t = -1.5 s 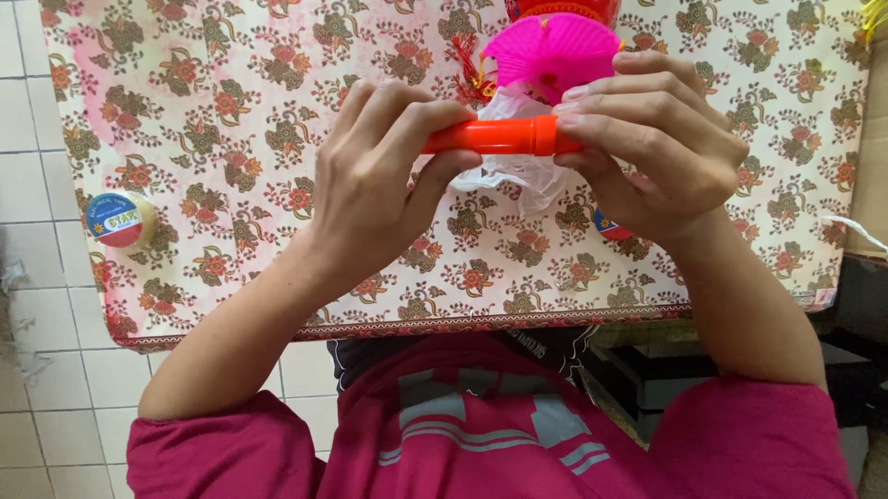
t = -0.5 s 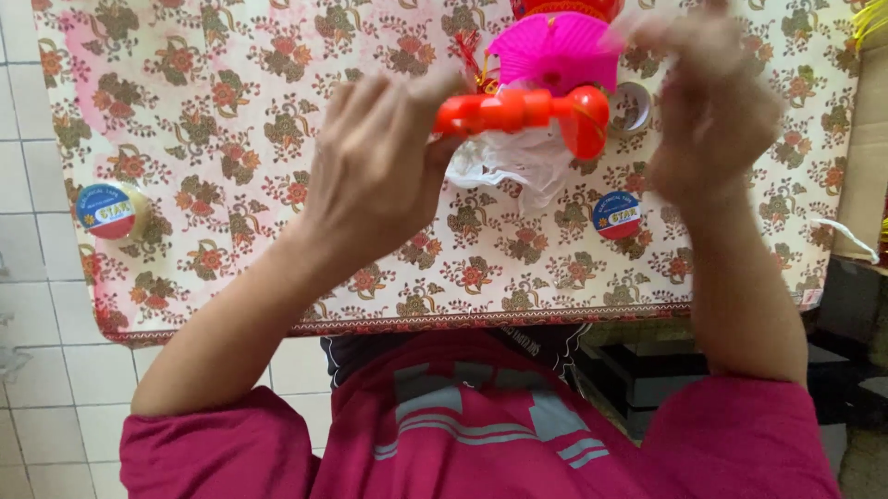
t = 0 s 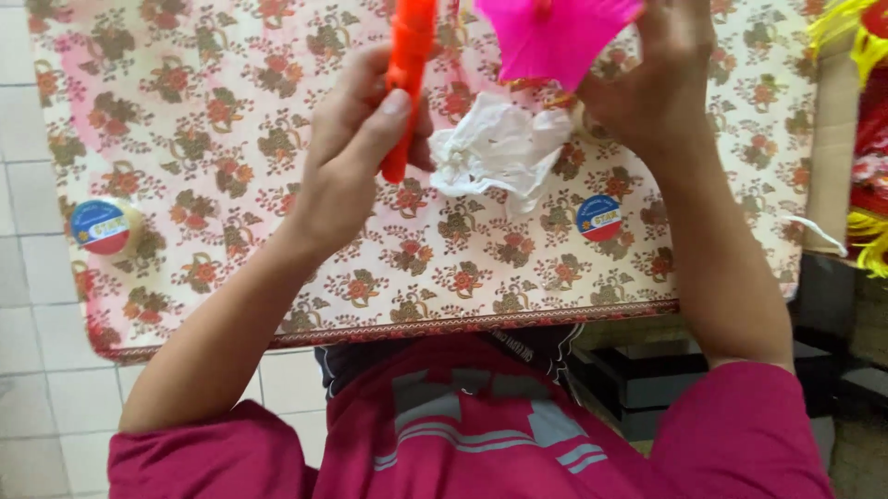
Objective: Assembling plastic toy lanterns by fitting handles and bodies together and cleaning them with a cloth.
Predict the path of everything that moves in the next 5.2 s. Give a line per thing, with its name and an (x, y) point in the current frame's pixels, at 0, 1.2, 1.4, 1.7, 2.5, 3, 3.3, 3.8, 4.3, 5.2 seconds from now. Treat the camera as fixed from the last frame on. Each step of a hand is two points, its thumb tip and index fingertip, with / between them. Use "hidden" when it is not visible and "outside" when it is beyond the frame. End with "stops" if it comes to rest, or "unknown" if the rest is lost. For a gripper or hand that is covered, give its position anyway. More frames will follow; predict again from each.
orange plastic lantern handle: (405, 80) (416, 55) (420, 54) (407, 60) (414, 85) (465, 159) (461, 162) (467, 157) (473, 171) (477, 184)
red toy lantern with pink roof: hidden (569, 62) (572, 62) (580, 52) (576, 24) (622, 14) stops
left hand: (405, 100)/(429, 65) (406, 82)/(434, 75) (409, 84)/(430, 91) (410, 85)/(418, 64) (436, 99)/(414, 80) (473, 156)/(492, 151) (470, 163)/(485, 149) (479, 171)/(482, 140) (485, 186)/(487, 142) (479, 184)/(480, 178)

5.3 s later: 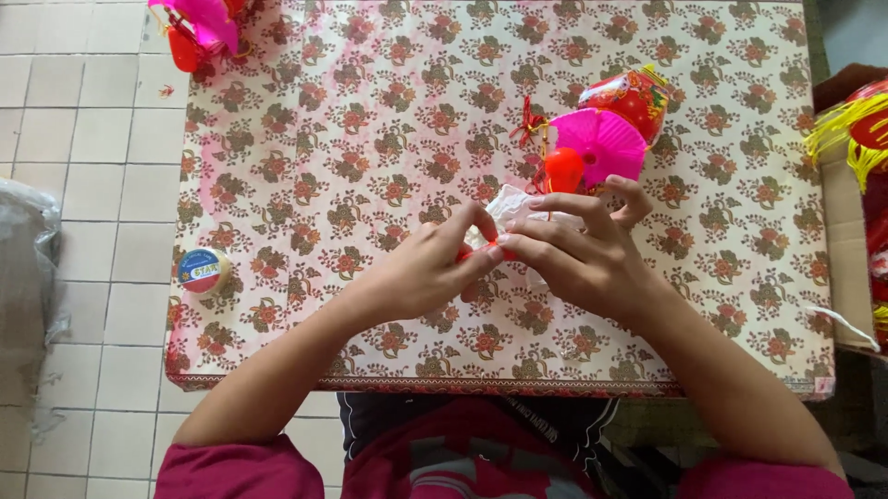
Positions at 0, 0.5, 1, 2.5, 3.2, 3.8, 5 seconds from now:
orange plastic lantern handle: (483, 251) (488, 261) (496, 247) (473, 253) (479, 234) (483, 241) (459, 212)
blue AA battery: hidden hidden hidden (511, 247) (627, 203) hidden (611, 201)
left hand: (497, 260)/(497, 243) (487, 252)/(503, 265) (500, 261)/(495, 246) (504, 256)/(506, 249) (502, 238)/(502, 232) (504, 254)/(497, 224) (482, 217)/(468, 189)
right hand: (508, 249)/(501, 240) (515, 259)/(499, 247) (506, 251)/(514, 218) (511, 253)/(508, 234) (612, 205)/(616, 198) (555, 223)/(529, 201) (652, 166)/(639, 168)

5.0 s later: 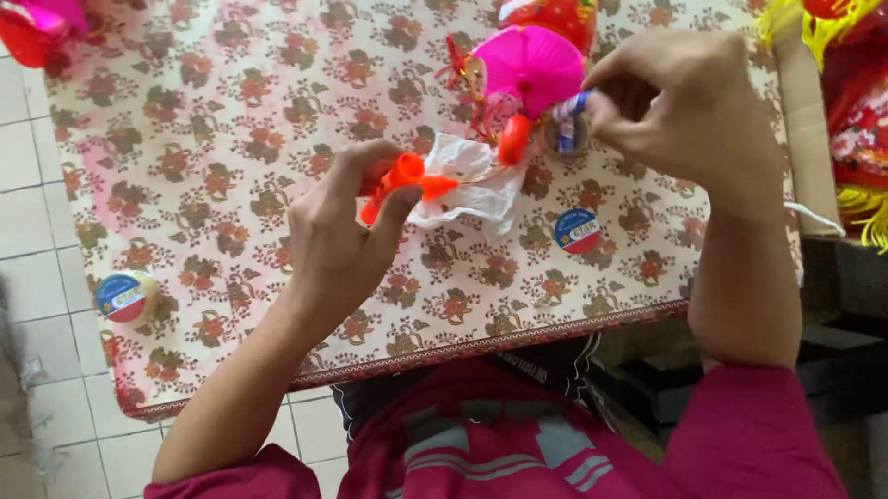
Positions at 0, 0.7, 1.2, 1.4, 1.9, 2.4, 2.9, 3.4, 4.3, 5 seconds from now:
orange plastic lantern handle: (390, 186) (390, 185) (413, 196) (412, 193) (426, 197) (414, 214) (421, 217) (433, 214) (422, 244) (368, 177)
blue AA battery: (572, 105) (565, 141) stops
left hand: (415, 187)/(395, 157) (425, 184)/(408, 163) (414, 194)/(395, 206) (421, 200)/(401, 192) (432, 209)/(429, 177) (434, 218)/(436, 191) (437, 216)/(445, 206) (434, 210)/(444, 197) (432, 211)/(450, 238) (387, 169)/(406, 169)
right hand: (599, 89)/(586, 95) (553, 164)/(562, 132) (446, 196)/(442, 179) (452, 180)/(447, 160) (461, 186)/(458, 189) (459, 197)/(451, 199) (470, 203)/(466, 213) (467, 207)/(460, 222) (464, 238)/(460, 249) (475, 253)/(476, 235)

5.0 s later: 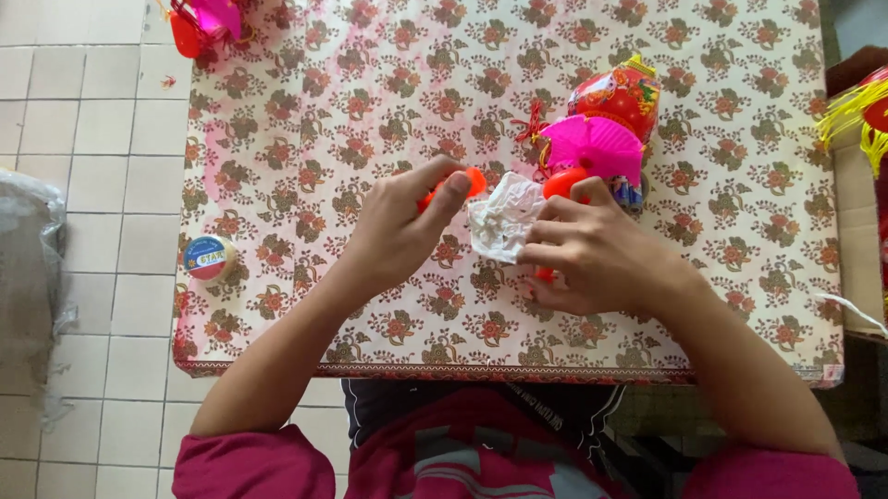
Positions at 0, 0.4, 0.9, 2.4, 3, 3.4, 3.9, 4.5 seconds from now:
orange plastic lantern handle: (447, 190) (480, 252) (471, 216) (508, 234) (508, 222) (506, 217) stops
left hand: (468, 185)/(478, 190) (481, 266)/(501, 232) (489, 227)/(483, 191) (503, 232)/(517, 231) (498, 220)/(505, 204) (506, 239)/(488, 202) (502, 226)/(494, 186) (499, 223)/(502, 184)
right hand: (524, 276)/(527, 260) (540, 276)/(543, 262) (532, 263)/(523, 245) (538, 227)/(533, 226) (526, 233)/(529, 205) (542, 234)/(545, 195) (549, 226)/(554, 189) (542, 227)/(548, 193)

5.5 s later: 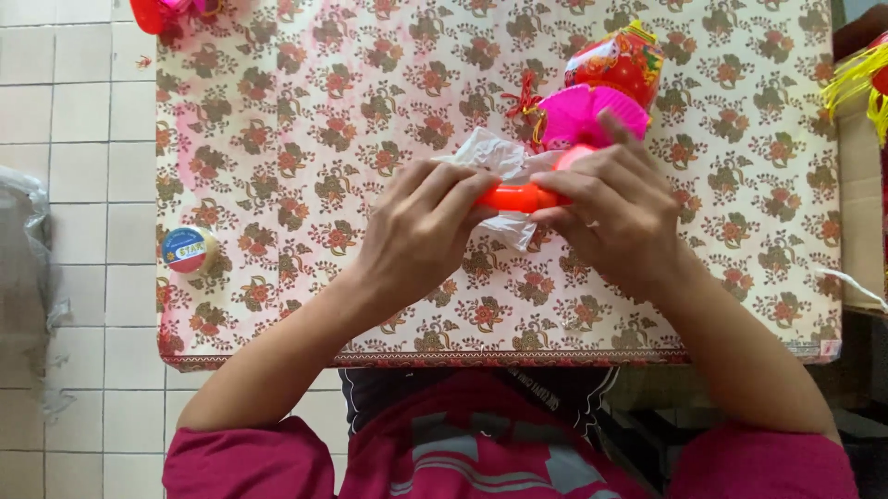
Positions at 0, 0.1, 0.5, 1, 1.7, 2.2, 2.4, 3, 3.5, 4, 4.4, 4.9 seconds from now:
orange plastic lantern handle: (502, 197) (495, 173) (439, 124) (422, 113) (418, 144) (355, 95) (412, 140) (426, 150) (435, 156) (447, 172) (439, 162) (427, 156)
red toy lantern with pink roof: (602, 91) (602, 91) (591, 89) (586, 114) (500, 159) (421, 121) (478, 151) (493, 154) (511, 161) (518, 177) (521, 170) (503, 156)
crumpled white cloth: (502, 172) (502, 172) (502, 172) (502, 172) (497, 176) (494, 178) (589, 124) (577, 133) (641, 177) (566, 187) (583, 192) (524, 211)
left hand: (495, 202)/(491, 179) (472, 184)/(479, 164) (444, 165)/(455, 143) (420, 140)/(443, 116) (475, 181)/(445, 106) (356, 116)/(425, 105) (441, 155)/(461, 127) (440, 162)/(459, 138) (455, 167)/(470, 148) (469, 188)/(497, 177) (464, 184)/(474, 189) (449, 154)/(481, 140)
right hand: (527, 213)/(540, 182) (595, 156)/(590, 122) (597, 129)/(609, 51) (610, 131)/(634, 69) (555, 153)/(550, 143) (510, 194)/(499, 189) (588, 145)/(594, 140) (624, 127)/(618, 129) (702, 126)/(659, 141) (558, 216)/(568, 191) (566, 182)/(577, 175) (521, 230)/(516, 225)

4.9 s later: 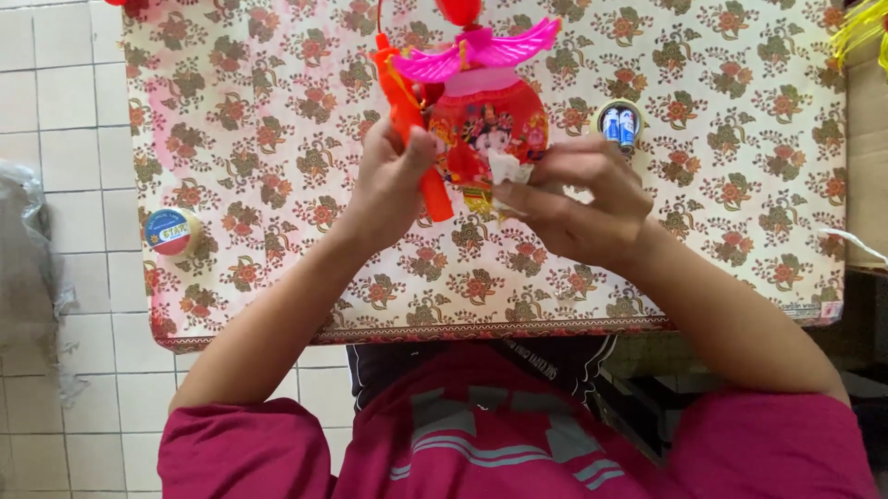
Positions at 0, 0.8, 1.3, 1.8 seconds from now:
orange plastic lantern handle: (408, 122) (428, 146) (400, 123) (418, 133)
red toy lantern with pink roof: (486, 116) (501, 133) (488, 129) (491, 141)
crumpled white cloth: (513, 177) (555, 172) (568, 130) (559, 145)
left hand: (429, 118)/(466, 102) (486, 176)/(490, 153) (428, 112)/(447, 118) (464, 127)/(485, 126)
right hand: (511, 199)/(506, 193) (530, 163)/(551, 151) (541, 153)/(558, 148) (541, 166)/(545, 166)

